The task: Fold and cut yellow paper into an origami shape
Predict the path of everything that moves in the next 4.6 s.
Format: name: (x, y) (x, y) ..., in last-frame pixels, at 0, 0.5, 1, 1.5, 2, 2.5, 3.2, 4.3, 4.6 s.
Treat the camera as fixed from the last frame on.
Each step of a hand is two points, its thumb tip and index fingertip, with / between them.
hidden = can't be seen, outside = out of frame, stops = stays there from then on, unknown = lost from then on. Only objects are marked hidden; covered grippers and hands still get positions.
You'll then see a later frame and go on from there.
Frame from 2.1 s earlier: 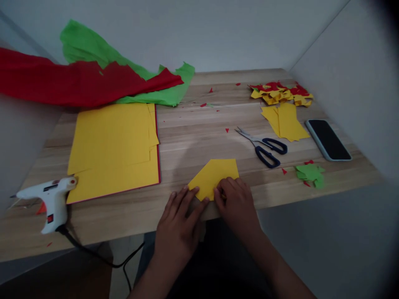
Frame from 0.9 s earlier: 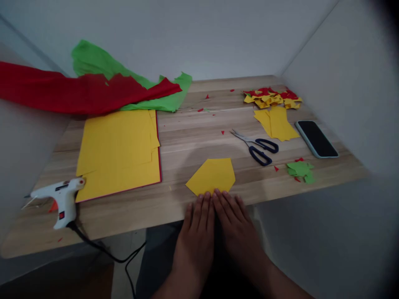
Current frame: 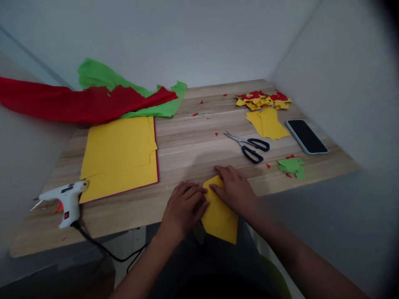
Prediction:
folded yellow paper: (219, 211) (216, 206) (217, 208) (216, 209) (216, 210) (211, 207) (216, 198) (209, 189) (209, 193)
left hand: (204, 201)/(206, 199) (204, 197)/(206, 196) (203, 196)/(205, 195) (203, 197)/(205, 195) (203, 198)/(211, 188) (198, 193)/(202, 183) (200, 194)/(205, 181) (195, 212)/(199, 201) (196, 215)/(199, 208)
right hand: (214, 180)/(214, 168) (213, 183)/(210, 170) (214, 190)/(207, 191) (216, 194)/(208, 192) (216, 196)/(208, 193) (218, 198)/(208, 191) (228, 185)/(222, 175) (207, 207)/(204, 191) (208, 216)/(199, 201)

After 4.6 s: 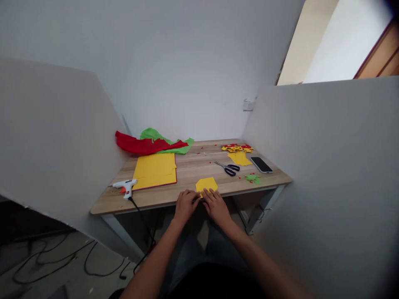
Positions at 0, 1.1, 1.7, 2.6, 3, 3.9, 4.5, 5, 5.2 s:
folded yellow paper: (206, 186) (197, 183) (200, 183) (207, 228) (216, 235) (211, 232) (216, 246) (215, 248) (216, 245)
left hand: (199, 198)/(201, 195) (191, 203)/(197, 189) (195, 202)/(201, 190) (204, 202)/(203, 205) (216, 209)/(214, 207) (212, 207)/(211, 210) (212, 210)/(212, 217) (212, 212)/(216, 211) (209, 210)/(208, 202)
right hand: (206, 202)/(201, 192) (211, 198)/(203, 189) (213, 196)/(207, 186) (217, 201)/(218, 207) (217, 204)/(217, 203) (218, 205)/(218, 210) (217, 212)/(219, 219) (216, 209)/(222, 217) (219, 208)/(216, 207)

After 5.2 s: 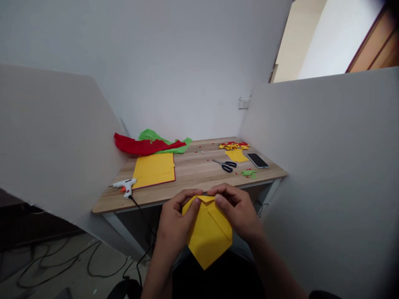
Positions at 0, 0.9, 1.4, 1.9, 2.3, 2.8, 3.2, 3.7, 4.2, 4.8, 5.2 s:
folded yellow paper: (208, 230) (211, 187) (208, 186) (215, 175) (204, 186) (207, 231) (200, 214) (207, 220) (207, 223) (195, 212) (193, 189)
left hand: (202, 200)/(202, 194) (195, 205)/(198, 198) (203, 218)/(203, 208) (202, 203)/(191, 196) (198, 200)/(196, 200) (206, 203)/(204, 203) (196, 194)/(196, 196) (197, 194)/(195, 204) (202, 198)/(198, 198) (196, 205)/(193, 204) (188, 202)/(193, 212)
right hand: (210, 197)/(208, 197) (218, 208)/(213, 203) (218, 222)/(213, 212) (217, 204)/(219, 208) (208, 201)/(209, 205) (210, 199)/(211, 203) (207, 199)/(210, 204) (208, 190)/(209, 201) (207, 193)/(205, 183) (211, 202)/(206, 206) (221, 194)/(211, 192)

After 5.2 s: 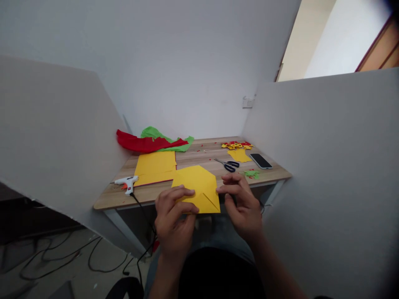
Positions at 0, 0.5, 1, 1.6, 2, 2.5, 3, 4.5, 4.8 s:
folded yellow paper: (196, 189) (200, 175) (197, 176) (217, 185) (211, 189) (206, 196) (201, 211) (207, 211) (206, 201)
left hand: (192, 202)/(196, 212) (186, 193)/(178, 178) (205, 194)/(200, 191) (205, 196)/(199, 196) (201, 194)/(197, 193) (198, 196)/(193, 186) (197, 203)/(197, 205) (195, 193)/(194, 193) (196, 195)/(194, 191)
right hand: (225, 195)/(216, 192) (220, 195)/(211, 193) (208, 193)/(215, 178) (203, 197)/(205, 203) (207, 196)/(207, 195) (215, 195)/(214, 190) (216, 218)/(205, 207) (210, 203)/(211, 200) (212, 200)/(210, 198)

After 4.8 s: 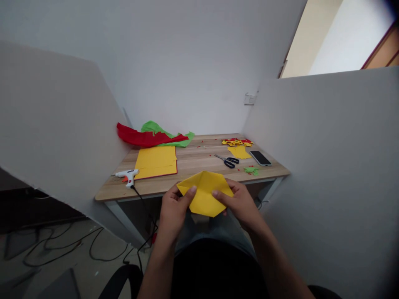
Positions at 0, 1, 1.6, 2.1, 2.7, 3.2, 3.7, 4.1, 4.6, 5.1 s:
folded yellow paper: (206, 194) (211, 214) (213, 214) (202, 202) (203, 249) (203, 227) (204, 227) (208, 226) (206, 225) (208, 218)
left hand: (196, 187)/(194, 184) (205, 191)/(202, 193) (208, 195)/(203, 198) (195, 187)/(201, 184) (215, 212)/(208, 227) (223, 220)/(218, 219) (208, 194)/(211, 202) (210, 198)/(209, 208) (205, 189)/(204, 198) (202, 192)/(196, 202)
right hand: (212, 193)/(210, 190) (210, 200)/(211, 196) (211, 196)/(211, 198) (204, 204)/(195, 196) (211, 211)/(208, 211) (214, 201)/(222, 211) (212, 193)/(216, 206) (208, 200)/(216, 209) (200, 205)/(207, 212) (200, 202)/(206, 211)

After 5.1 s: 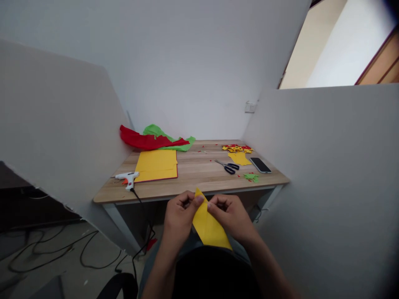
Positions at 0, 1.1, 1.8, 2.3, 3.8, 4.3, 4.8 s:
folded yellow paper: (209, 223) (206, 203) (199, 177) (205, 176) (203, 184) stops
left hand: (205, 196)/(198, 206) (202, 194)/(198, 194) (192, 172)/(187, 176) (200, 177)/(199, 174) (195, 189)/(201, 185) stops
right hand: (203, 207)/(208, 216) (195, 198)/(207, 206) (214, 172)/(216, 181) (206, 184)/(202, 180) (205, 181)/(206, 181) stops

